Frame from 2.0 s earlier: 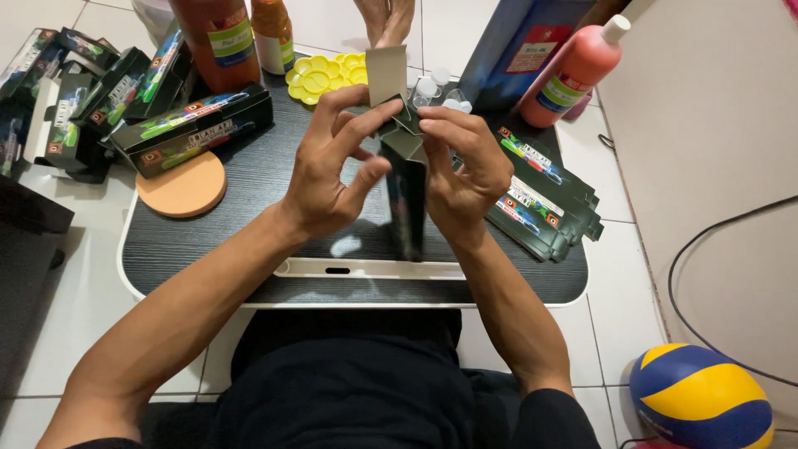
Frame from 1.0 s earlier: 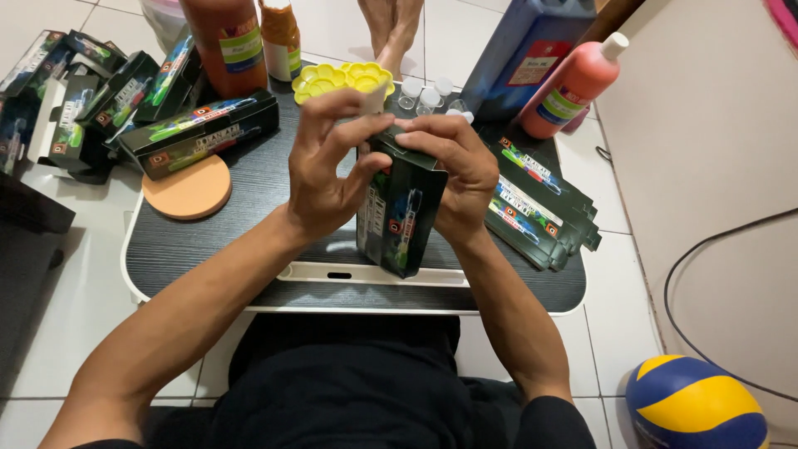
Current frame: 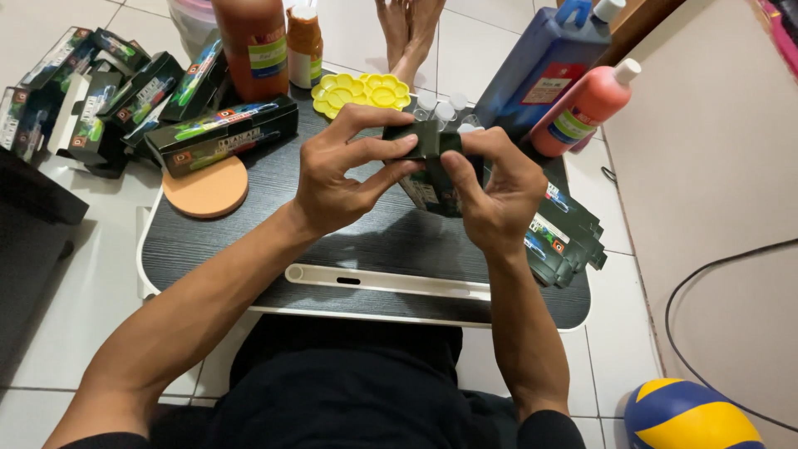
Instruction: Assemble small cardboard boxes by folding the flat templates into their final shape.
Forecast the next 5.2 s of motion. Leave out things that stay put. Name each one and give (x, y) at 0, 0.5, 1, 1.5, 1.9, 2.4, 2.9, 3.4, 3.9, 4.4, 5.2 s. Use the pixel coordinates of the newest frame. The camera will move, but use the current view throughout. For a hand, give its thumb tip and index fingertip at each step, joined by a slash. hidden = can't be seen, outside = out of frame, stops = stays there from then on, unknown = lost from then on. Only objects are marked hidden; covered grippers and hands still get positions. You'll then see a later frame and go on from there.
dark green printed cardboard box: (431, 165) (428, 159) (405, 100) (411, 94) (427, 106) (384, 179) (394, 169) (393, 177) (391, 176) (391, 165) (390, 168)
left hand: (416, 157)/(417, 137) (416, 169)/(416, 151) (410, 153)/(414, 160) (409, 161)/(408, 173) (404, 145)/(397, 129) (355, 134)/(354, 120) (340, 148)/(339, 120) (348, 182)/(343, 140) (337, 160)/(334, 149) (330, 150)/(328, 143) (342, 142)/(340, 133)
right hand: (447, 151)/(449, 143) (447, 177)/(434, 188) (420, 155)/(424, 147) (410, 156)/(414, 148) (419, 171)/(425, 183) (413, 231)/(422, 236) (453, 198)/(448, 180) (442, 199)/(446, 179) (447, 185)/(446, 178) (453, 177)/(458, 164) (448, 167)/(447, 156)

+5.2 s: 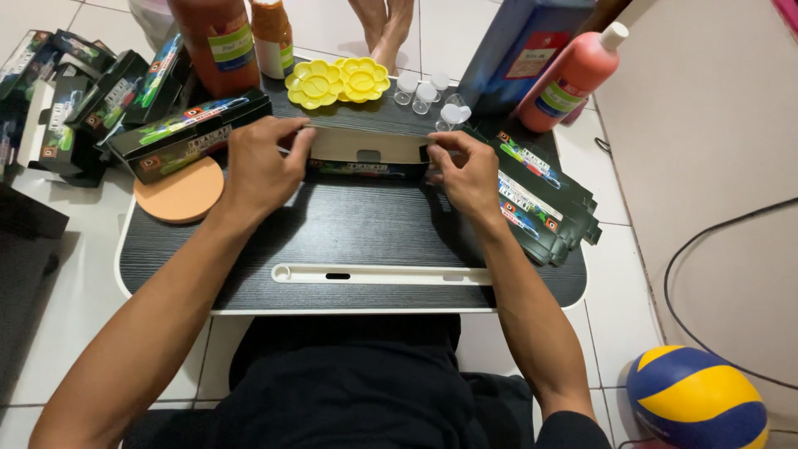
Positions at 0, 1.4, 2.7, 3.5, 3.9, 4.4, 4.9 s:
dark green printed cardboard box: (368, 155) (370, 156) (370, 158) (369, 158) (352, 75) (34, 57) (72, 97)
left hand: (313, 130)/(311, 121) (326, 147)/(317, 130) (324, 155)/(321, 134) (325, 166)/(322, 137) (304, 129)/(279, 80) (17, 94)/(15, 112) outside
right hand: (429, 149)/(427, 137) (388, 165)/(426, 142) (421, 163)/(416, 145) (418, 165)/(416, 148) (442, 139)/(445, 123) (417, 159)/(416, 152) (411, 168)/(410, 164)

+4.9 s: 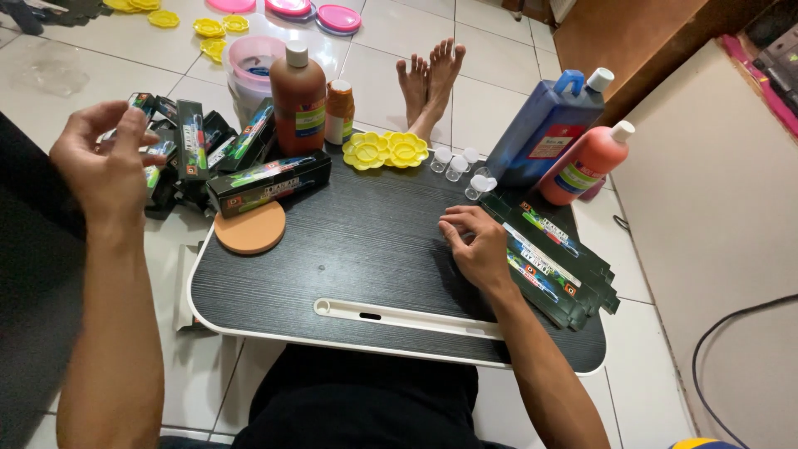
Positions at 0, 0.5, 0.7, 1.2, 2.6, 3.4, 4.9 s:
dark green box template with white inside: (549, 257) (549, 257) (549, 257) (549, 257) (549, 257) (545, 249) (534, 248)
left hand: (136, 107)/(128, 108) (417, 209)/(416, 179) (417, 226)/(419, 220) (417, 241)/(422, 183) (404, 245)/(404, 237) (404, 247)/(404, 239) (407, 251)/(404, 239)
right hand: (440, 224)/(439, 221) (438, 222)/(438, 219) (437, 224)/(436, 221) (434, 227)/(434, 225) (483, 239)/(501, 225) (480, 267)/(502, 237) (508, 275)/(509, 265)

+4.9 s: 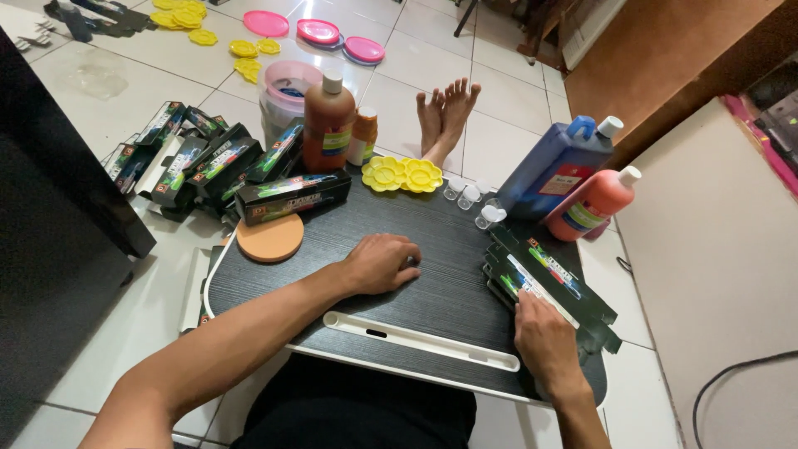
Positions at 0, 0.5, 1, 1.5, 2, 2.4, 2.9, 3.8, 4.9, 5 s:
dark green box template with white inside: (546, 282) (545, 282) (548, 278) (589, 250) (449, 228) (449, 226) (480, 218) (439, 253) (417, 239) (419, 241)
left hand: (421, 274)/(418, 263) (421, 274)/(417, 262) (420, 274)/(416, 263) (424, 272)/(420, 259) (371, 183)/(410, 191) (395, 196)/(420, 213) (418, 222)/(418, 194) (430, 300)/(427, 288) (401, 280)/(399, 279) (403, 280)/(403, 277)
right hand: (517, 307)/(518, 298) (531, 306)/(529, 301) (558, 301)/(547, 295) (639, 292)/(642, 305) (469, 268)/(460, 264) (478, 260)/(471, 256) (521, 244)/(529, 239) (443, 280)/(457, 279) (438, 278)/(438, 280) (439, 276)/(438, 279)

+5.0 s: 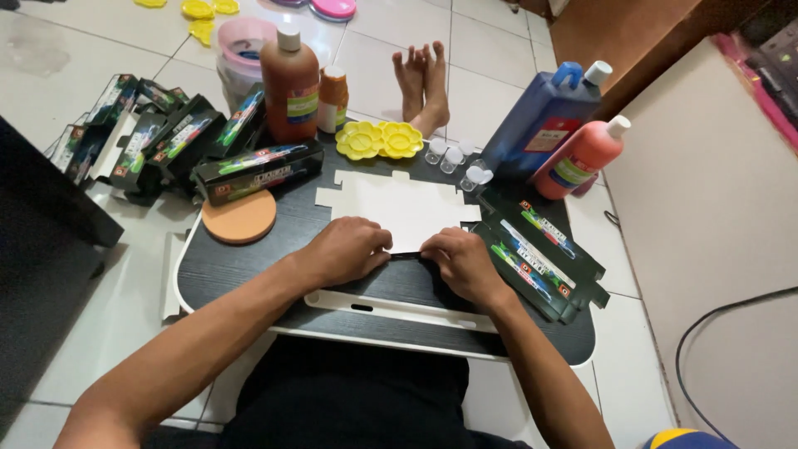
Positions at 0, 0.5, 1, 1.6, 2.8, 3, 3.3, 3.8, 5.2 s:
left hand: (384, 255)/(385, 252) (370, 252)/(377, 249) (371, 247)/(370, 245) (391, 232)/(383, 235) (380, 235)/(375, 234) (387, 253)/(389, 227) (385, 253)/(381, 236) (384, 238)/(382, 217) (380, 224)/(376, 229)
right hand: (423, 249)/(421, 253) (424, 247)/(417, 246) (421, 253)/(418, 250) (420, 248)/(421, 239) (441, 240)/(435, 243) (438, 240)/(433, 238) (423, 249)/(427, 244) (425, 232)/(427, 222) (436, 225)/(437, 231)

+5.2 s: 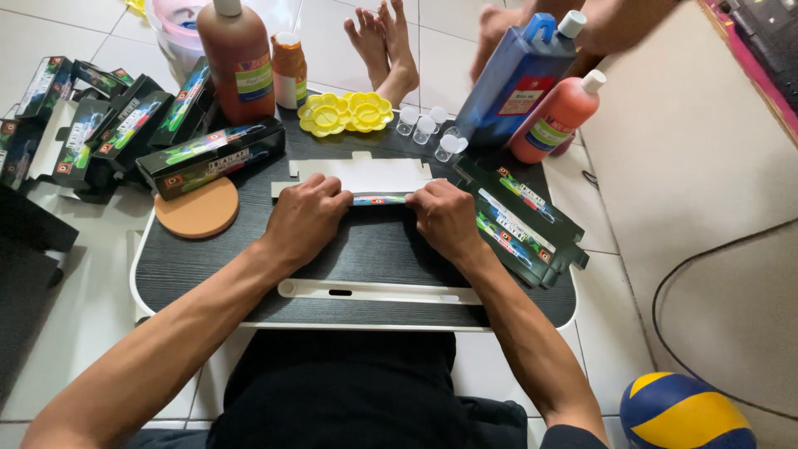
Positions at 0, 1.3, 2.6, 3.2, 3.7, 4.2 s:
dark green box template with white inside: (365, 182) (372, 194) (378, 207) stops
left hand: (348, 200)/(345, 206) (366, 223)/(363, 200) (359, 243)/(361, 196) (361, 236)/(353, 200) stops
right hand: (408, 196)/(410, 203) (399, 210)/(399, 206) (386, 232)/(394, 187) (404, 203)/(416, 176) outside (620, 275)/(614, 260)

